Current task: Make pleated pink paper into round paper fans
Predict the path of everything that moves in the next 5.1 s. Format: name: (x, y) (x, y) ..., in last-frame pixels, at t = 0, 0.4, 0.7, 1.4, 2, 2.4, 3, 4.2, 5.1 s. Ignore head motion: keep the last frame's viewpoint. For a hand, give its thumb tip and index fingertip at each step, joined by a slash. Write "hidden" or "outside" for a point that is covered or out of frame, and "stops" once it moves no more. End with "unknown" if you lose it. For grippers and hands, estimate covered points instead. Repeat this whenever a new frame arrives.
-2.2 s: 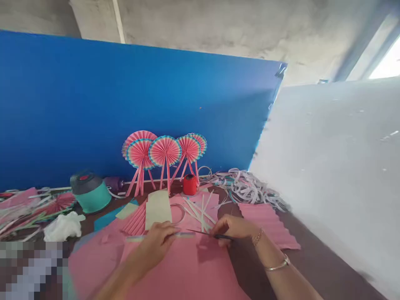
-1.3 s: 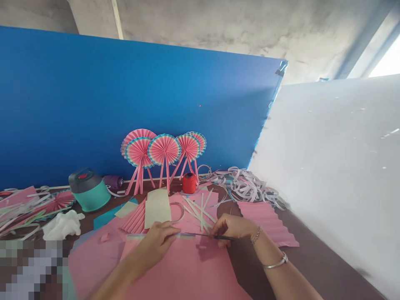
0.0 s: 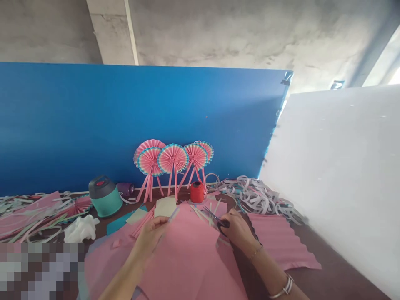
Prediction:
pink paper sheet with striped edge: (186, 250) (185, 218) (187, 235) (188, 267) (189, 269) (185, 265) (185, 280) stops
thin roll of double-sided tape: (183, 221) (183, 221) (183, 221) (183, 221) (183, 221) (181, 215) (185, 200) (190, 205) (205, 222)
left hand: (172, 222)/(173, 224) (165, 218)/(164, 219) (161, 239)/(160, 236) outside/(222, 297) (176, 245)/(182, 245) (164, 231)/(171, 228) (176, 217)/(179, 200) (182, 210)/(183, 210) (160, 218)/(160, 219)
right hand: (224, 226)/(222, 227) (219, 210)/(215, 220) (213, 225)/(218, 228) (214, 236)/(216, 242) (205, 229)/(196, 225) (190, 223)/(186, 222) (188, 208)/(187, 214) (190, 215)/(188, 219) (210, 229)/(206, 235)

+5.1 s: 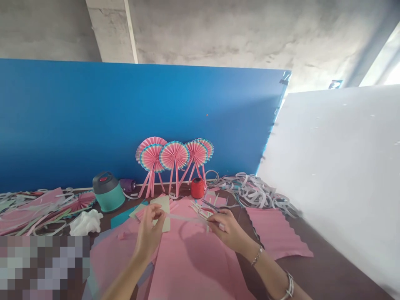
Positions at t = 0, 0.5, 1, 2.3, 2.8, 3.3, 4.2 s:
thin roll of double-sided tape: (206, 215) (215, 223) (221, 227) (220, 224) (219, 221) (219, 226) (218, 219)
white strip of tape: (184, 218) (188, 230) (192, 234) (191, 233) (191, 230) (191, 236) (190, 226)
left hand: (163, 212)/(163, 213) (164, 226)/(163, 219) (162, 228)/(164, 220) (161, 230)/(166, 220) (161, 228)/(164, 219) (159, 232)/(165, 222) (161, 226)/(164, 218)
right hand: (210, 222)/(207, 228) (221, 230)/(221, 238) (230, 237)/(227, 245) (227, 233)/(228, 242) (224, 229)/(225, 237) (226, 236)/(230, 245) (225, 223)/(220, 230)

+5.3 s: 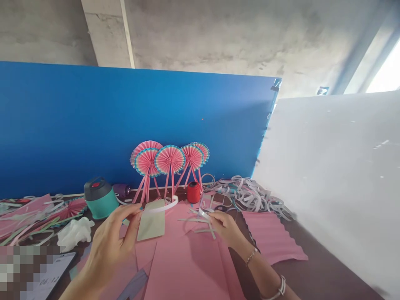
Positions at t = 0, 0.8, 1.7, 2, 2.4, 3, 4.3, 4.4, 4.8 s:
thin roll of double-sided tape: (202, 214) (193, 212) stops
white strip of tape: (162, 208) (174, 228) (184, 244) stops
left hand: (137, 215)/(139, 207) (147, 222)/(148, 213) (153, 240)/(160, 232) (153, 241)/(160, 233) (154, 242)/(160, 234) stops
right hand: (210, 217)/(210, 227) (199, 233)/(201, 239) (210, 238)/(206, 236) (212, 241)/(206, 238) (212, 243)/(207, 242) (211, 243)/(205, 244) (213, 245)/(207, 245) (212, 245)/(207, 245) (215, 246)/(210, 246)

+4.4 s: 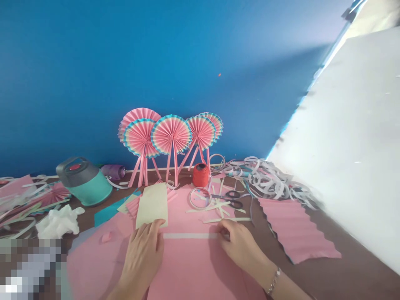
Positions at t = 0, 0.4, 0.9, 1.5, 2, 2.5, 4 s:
left hand: (156, 233)/(163, 224) (158, 234)/(165, 225) (156, 234)/(163, 227) (165, 237)/(169, 231) (168, 244)/(174, 231) (185, 267)/(196, 240) (172, 240)/(166, 214)
right hand: (224, 236)/(217, 236) (226, 237)/(220, 237) (236, 238)/(230, 238) (226, 230)/(222, 230) (229, 236)/(222, 234) (203, 271)/(195, 233) (216, 238)/(213, 244)

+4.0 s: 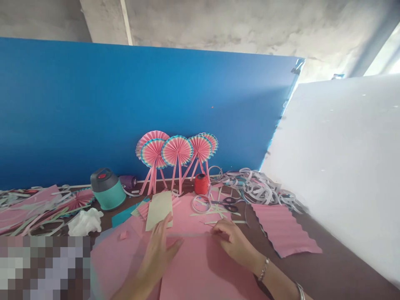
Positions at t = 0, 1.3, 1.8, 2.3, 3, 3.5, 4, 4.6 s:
pink paper sheet with striped edge: (198, 267) (202, 264) (200, 263) (208, 271) stops
white strip of tape: (194, 235) (190, 233) (189, 232) (229, 243) stops
left hand: (178, 237)/(173, 217) (178, 230)/(178, 242) (180, 233)/(177, 242) (184, 237)/(187, 243) (183, 238)/(187, 245) (182, 239)/(184, 247) stops
right hand: (215, 235)/(213, 240) (196, 233)/(196, 239) (197, 230)/(193, 229) (187, 235)/(186, 240) (188, 237)/(185, 242) stops

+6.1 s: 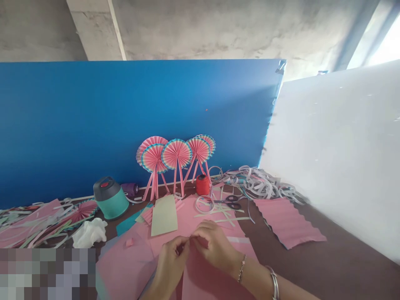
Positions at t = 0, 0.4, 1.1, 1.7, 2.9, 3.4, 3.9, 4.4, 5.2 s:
pink paper sheet with striped edge: (217, 272) (217, 257) (214, 264) (217, 267) stops
white strip of tape: (236, 240) (210, 212) (241, 189) hidden hidden hidden hidden hidden hidden
left hand: (189, 240)/(193, 249) (180, 231)/(182, 242) (178, 242)/(181, 238) (180, 245)/(183, 231) (180, 241)/(182, 231) (180, 241)/(183, 230) (180, 238)/(182, 230) stops
right hand: (195, 238)/(193, 244) (221, 204)/(219, 206) (241, 195)/(238, 187) (219, 212)/(206, 204) (217, 215)/(208, 211) (213, 210)/(210, 213) (214, 210)/(206, 210) (214, 212)/(211, 216) (216, 210)/(214, 214)

